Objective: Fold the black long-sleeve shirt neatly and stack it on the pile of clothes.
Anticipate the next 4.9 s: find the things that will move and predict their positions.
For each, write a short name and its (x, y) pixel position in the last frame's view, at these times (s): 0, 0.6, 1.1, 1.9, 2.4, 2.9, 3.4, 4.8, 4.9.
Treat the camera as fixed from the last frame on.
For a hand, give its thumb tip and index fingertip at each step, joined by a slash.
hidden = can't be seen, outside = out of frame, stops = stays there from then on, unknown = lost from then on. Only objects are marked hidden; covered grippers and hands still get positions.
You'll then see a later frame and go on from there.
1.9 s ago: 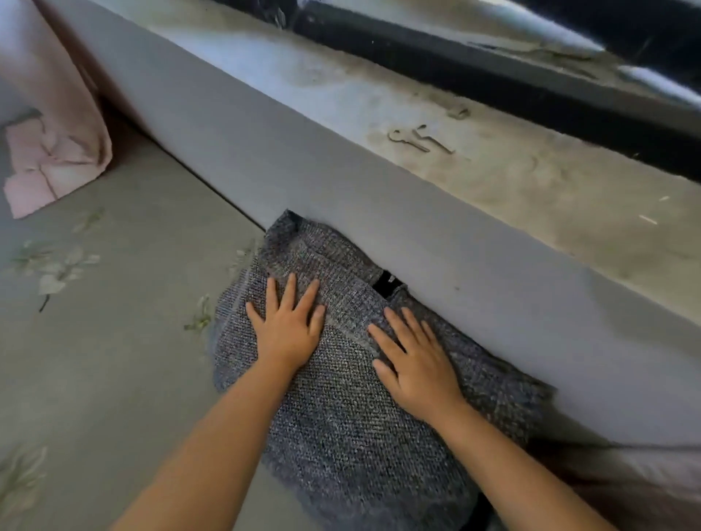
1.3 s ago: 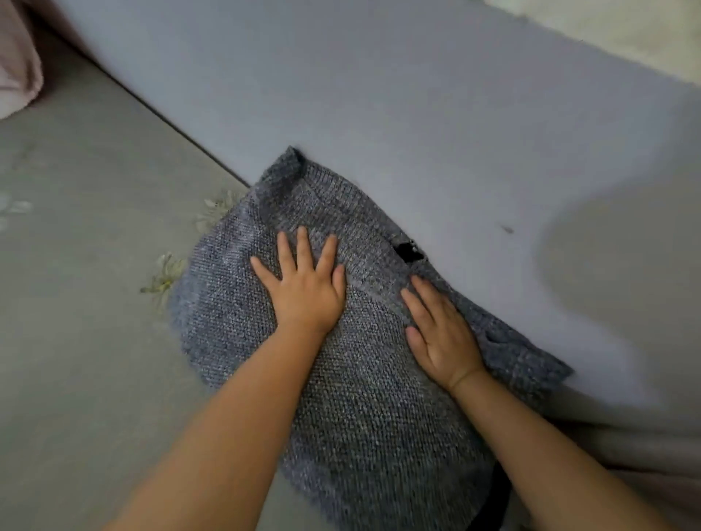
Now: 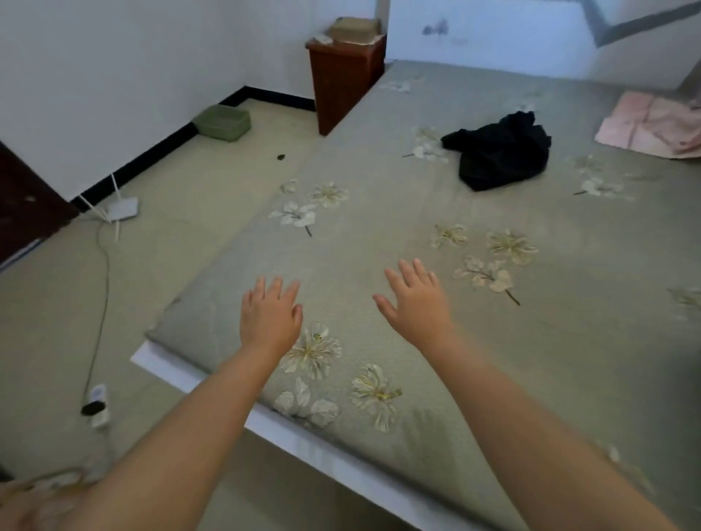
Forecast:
black long-sleeve shirt: (502, 151) (502, 151) (502, 151) (502, 151) (502, 151) (502, 151) (502, 151) (409, 147) (410, 146)
left hand: (297, 301)/(293, 276) (49, 267)/(42, 249) outside (114, 73)/(123, 66) (261, 42)/(272, 40) (355, 51)/(366, 51) (411, 103)/(421, 105) (418, 75)/(422, 79) (417, 77)/(426, 77)
right hand: (374, 293)/(387, 265) (93, 245)/(107, 224) outside/(7, 203) (149, 80)/(165, 79) (278, 64)/(293, 67) (366, 75)/(378, 81) (420, 112)/(427, 119) (415, 99)/(420, 103) (420, 96)/(427, 101)

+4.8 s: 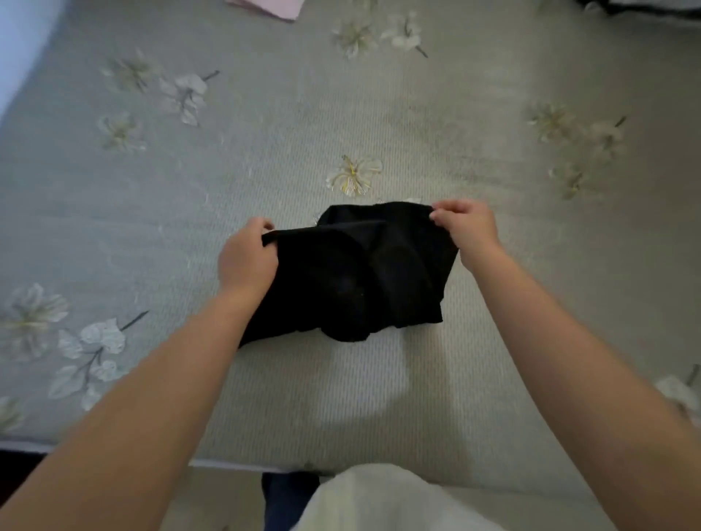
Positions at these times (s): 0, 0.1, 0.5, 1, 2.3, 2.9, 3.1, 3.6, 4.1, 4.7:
black long-sleeve shirt: (348, 274) (344, 271) (340, 270) (316, 262) (404, 304) (409, 305) (419, 301) (418, 288) (469, 239) hidden
left hand: (269, 235)/(268, 225) (248, 244)/(232, 224) (275, 317)/(255, 310) (230, 234)/(239, 242) (332, 259)/(335, 248) (379, 250)/(376, 236) (385, 243)/(381, 234) (376, 226)/(373, 229) (337, 97)/(337, 116) unknown
right hand: (431, 217)/(427, 209) (420, 205)/(416, 195) (389, 294)/(394, 282) (424, 193)/(417, 197) (508, 317)/(514, 308) (461, 271)/(458, 272) (505, 260)/(506, 260) (487, 312)/(495, 294) (631, 195)/(604, 190) unknown

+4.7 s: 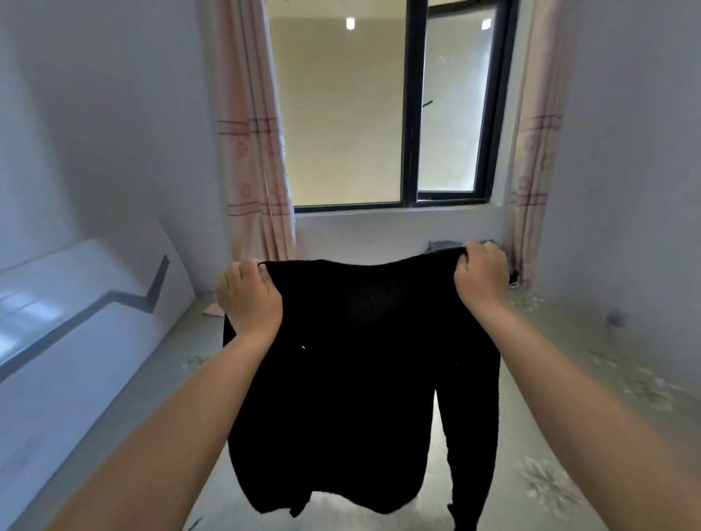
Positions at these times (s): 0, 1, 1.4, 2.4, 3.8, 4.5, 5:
black long-sleeve shirt: (356, 378) (325, 416) (324, 405) (324, 445) (329, 451) (328, 476) (326, 474)
left hand: (253, 265)/(251, 274) (239, 352)/(233, 356) (260, 364)/(254, 374) (306, 414)/(294, 405) (305, 450)/(300, 439) (278, 429)/(277, 420) (272, 432)/(270, 423)
right hand: (469, 252)/(469, 253) (388, 342)/(387, 343) (373, 356)/(371, 358) (342, 399)/(348, 386) (352, 394)/(346, 391) (377, 428)/(366, 413) (374, 409)/(373, 412)

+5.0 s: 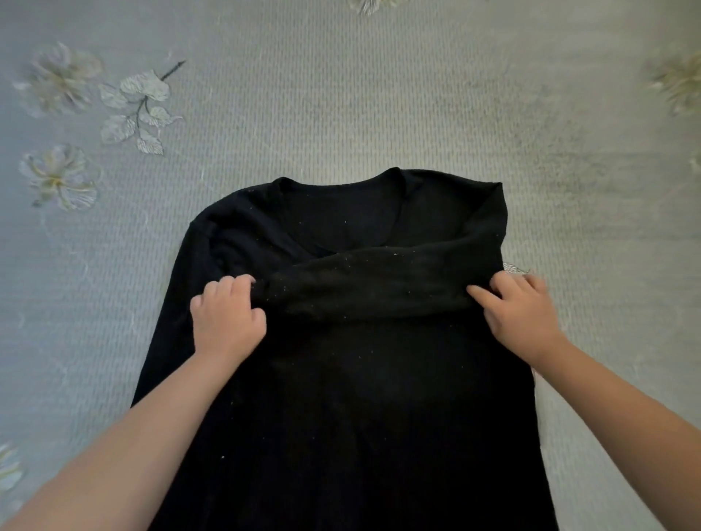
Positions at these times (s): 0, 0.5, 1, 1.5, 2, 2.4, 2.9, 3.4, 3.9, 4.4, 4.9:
black long-sleeve shirt: (361, 372) (366, 372) (367, 347) (363, 348) (365, 369) (365, 369) (362, 389) (340, 413) (371, 379) (367, 355) (368, 340)
left hand: (247, 310)/(244, 281) (265, 316)/(265, 322) (273, 253)/(274, 240) (291, 275)/(286, 248) (294, 288)/(286, 254) (177, 435)/(146, 416) outside (4, 394)/(7, 385) (369, 315)/(366, 290) (226, 261)/(235, 243) (263, 235)/(262, 206)
right hand: (492, 298)/(481, 291) (480, 240)/(463, 220) (527, 197)/(521, 198) (443, 231)/(451, 201) (376, 308)/(386, 271) (379, 303)/(388, 267) (233, 445)/(218, 405) (288, 384)/(283, 343) (489, 393)/(497, 363) (452, 300)/(443, 290) (504, 247)/(491, 238)

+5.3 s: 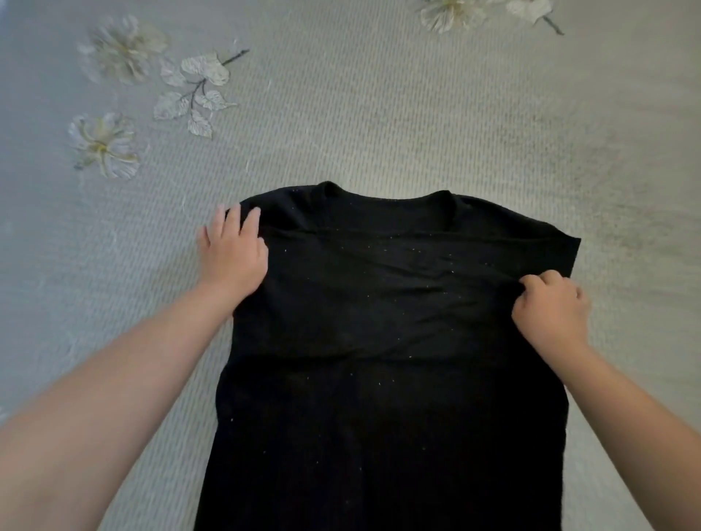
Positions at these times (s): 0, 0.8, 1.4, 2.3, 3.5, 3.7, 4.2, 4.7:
black long-sleeve shirt: (389, 372) (381, 383) (381, 383) (372, 377) (379, 462) (368, 502) (374, 455) (375, 408)
left hand: (252, 238)/(247, 210) (292, 314)/(282, 277) (321, 384)/(316, 340) outside outside outside outside/(172, 492) (230, 292)/(241, 283)
right hand: (531, 295)/(531, 285) (461, 321)/(480, 295) (467, 371)/(481, 330) outside outside outside outside (568, 348)/(574, 302)

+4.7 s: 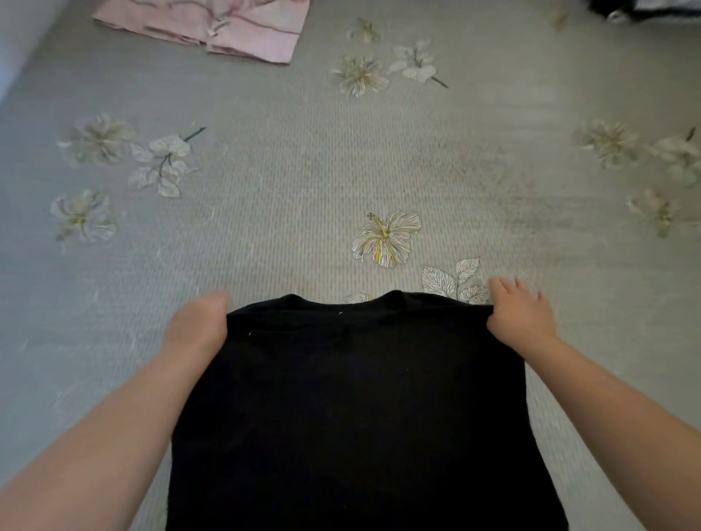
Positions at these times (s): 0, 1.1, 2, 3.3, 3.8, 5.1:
black long-sleeve shirt: (361, 416) (357, 412) (440, 397) (414, 416) (606, 456) hidden
left hand: (208, 313)/(217, 306) (377, 315)/(378, 290) (561, 277)/(566, 272) (350, 417)/(362, 411) (645, 446)/outside unknown
right hand: (498, 310)/(496, 274) (506, 394)/(550, 384) outside outside outside unknown

